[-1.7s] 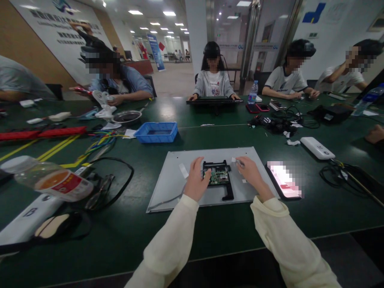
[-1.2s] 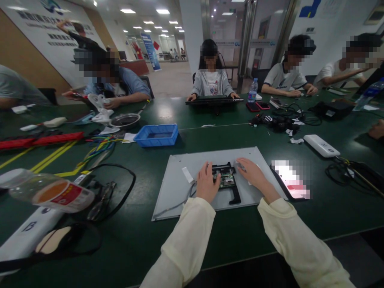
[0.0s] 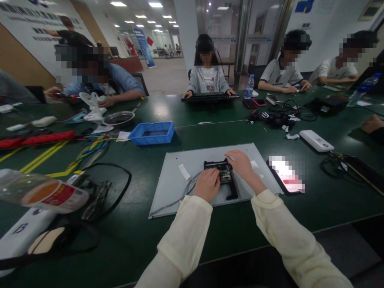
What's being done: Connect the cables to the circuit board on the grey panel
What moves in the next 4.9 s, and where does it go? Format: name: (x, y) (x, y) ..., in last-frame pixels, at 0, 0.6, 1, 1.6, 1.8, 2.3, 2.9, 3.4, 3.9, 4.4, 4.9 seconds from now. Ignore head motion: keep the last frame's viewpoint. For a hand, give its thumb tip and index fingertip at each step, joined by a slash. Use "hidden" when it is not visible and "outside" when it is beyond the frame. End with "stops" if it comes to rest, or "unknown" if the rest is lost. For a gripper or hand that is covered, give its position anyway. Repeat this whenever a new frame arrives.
short white tape strip: (254, 164) (254, 164) (254, 164) (244, 168) (244, 169) (239, 173) (235, 174) stops
left hand: (218, 177)/(221, 173) (218, 177)/(221, 175) (218, 177)/(221, 174) (220, 177)/(224, 173) (221, 178)/(224, 173) (221, 177)/(225, 172) (235, 188)/(235, 177) (234, 186)/(235, 176) (206, 176)/(205, 166) (186, 170)/(187, 163) (184, 168)/(185, 165)
right hand: (227, 157)/(223, 156) (212, 162)/(209, 163) (216, 162)/(210, 160) (247, 167)/(245, 162) (248, 168)/(245, 165) (241, 170)/(239, 166) (235, 175)/(232, 172) (238, 176)/(236, 176) (240, 167)/(238, 168) (237, 170)/(235, 172) (237, 170)/(234, 172)

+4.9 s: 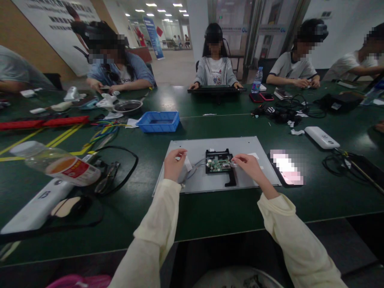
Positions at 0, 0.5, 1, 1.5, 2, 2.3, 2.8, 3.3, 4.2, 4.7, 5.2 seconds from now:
long white tape strip: (187, 163) (190, 166) (193, 169) stops
left hand: (185, 154)/(186, 152) (186, 156)/(187, 154) (192, 163)/(193, 156) (193, 173)/(197, 165) (194, 172)/(195, 163) (195, 173)/(197, 164) (194, 170)/(195, 161) (209, 151)/(211, 145) (214, 156)/(216, 153) (210, 156)/(210, 147) (210, 158)/(211, 149)
right hand: (235, 159)/(232, 161) (234, 160)/(232, 162) (205, 186)/(201, 171) (199, 199)/(196, 187) (251, 201)/(242, 193) (253, 201)/(246, 192) (256, 204)/(248, 195) (236, 156)/(233, 155) (238, 160)/(237, 159) (235, 153)/(232, 149) (215, 151)/(213, 152)

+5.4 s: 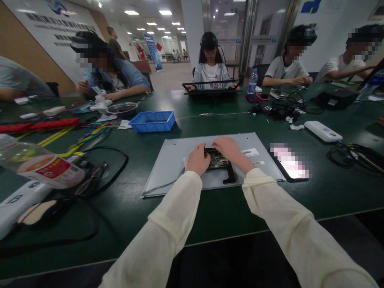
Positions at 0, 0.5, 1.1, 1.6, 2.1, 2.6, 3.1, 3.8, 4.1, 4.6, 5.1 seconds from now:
short white tape strip: hidden (245, 155) (245, 155) (245, 155) (245, 155) (245, 155) (245, 155) (242, 155) (242, 155) (235, 159) (234, 162)
left hand: (206, 153)/(206, 144) (207, 153)/(207, 145) (207, 153)/(207, 145) (207, 153)/(205, 145) (207, 153)/(206, 146) (207, 153)/(206, 146) (207, 153)/(206, 146) (222, 162)/(227, 157) (222, 162)/(228, 158) (222, 162)/(228, 156) (227, 163)/(231, 159)
right hand: (215, 144)/(214, 147) (238, 143)/(235, 140) (235, 147)/(234, 148) (219, 142)/(219, 144) (213, 148)/(210, 149) (213, 145)/(209, 145) (212, 148)/(209, 146) (243, 155)/(241, 151) (244, 156)/(242, 156) (237, 158)/(234, 156) (233, 163)/(234, 159)

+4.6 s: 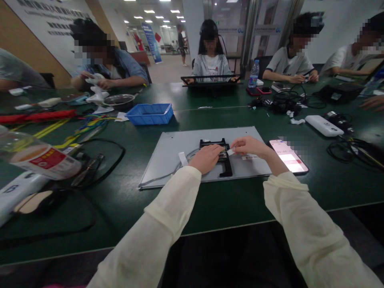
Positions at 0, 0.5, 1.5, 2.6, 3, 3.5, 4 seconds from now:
left hand: (218, 155)/(225, 150) (223, 157)/(228, 152) (223, 157)/(230, 153) (182, 150)/(182, 152) (182, 153)/(181, 153) (185, 153)/(186, 148) (190, 158)/(188, 154)
right hand: (234, 152)/(232, 150) (230, 157)/(231, 153) (233, 147)/(232, 147) (229, 145)/(225, 144) (217, 148)/(210, 143) (188, 188)/(189, 173) (188, 185)/(189, 174)

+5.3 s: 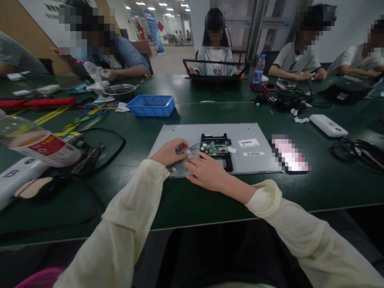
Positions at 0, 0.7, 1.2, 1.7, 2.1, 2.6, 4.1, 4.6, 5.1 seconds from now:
long white tape strip: (188, 154) (188, 154) (189, 155) (184, 151) (185, 152) (174, 144) hidden hidden (171, 145)
short white tape strip: (232, 150) (232, 150) (232, 150) (232, 150) (231, 149) (244, 142) stops
left hand: (188, 154)/(188, 149) (190, 155)/(189, 149) (190, 154)/(190, 150) (181, 140)/(182, 136) (183, 148)/(184, 144) (164, 139)/(165, 136) (205, 121)/(206, 123) (196, 128)/(198, 122) (201, 142)/(203, 136)
right hand: (187, 177)/(186, 166) (188, 176)/(186, 170) (189, 175)/(186, 169) (191, 171)/(183, 161) (231, 144)/(233, 136) (248, 140)/(245, 137) (218, 154)/(213, 146) stops

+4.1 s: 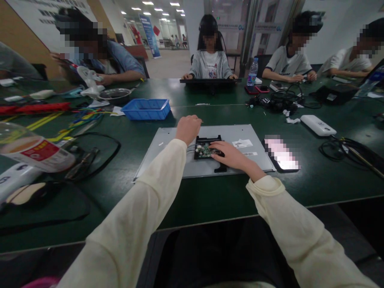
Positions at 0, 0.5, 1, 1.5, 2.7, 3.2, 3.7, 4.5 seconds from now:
left hand: (200, 124)/(200, 126) (191, 131)/(192, 125) (196, 144)/(198, 139) (204, 149)/(206, 140) (207, 154)/(203, 142) (207, 153)/(200, 139) (206, 153)/(199, 135) (209, 157)/(211, 145)
right hand: (212, 156)/(207, 148) (212, 156)/(208, 148) (213, 157)/(208, 149) (213, 156)/(208, 148) (197, 131)/(198, 133) (204, 140)/(202, 140) (205, 141)/(202, 142) (240, 143)/(239, 139)

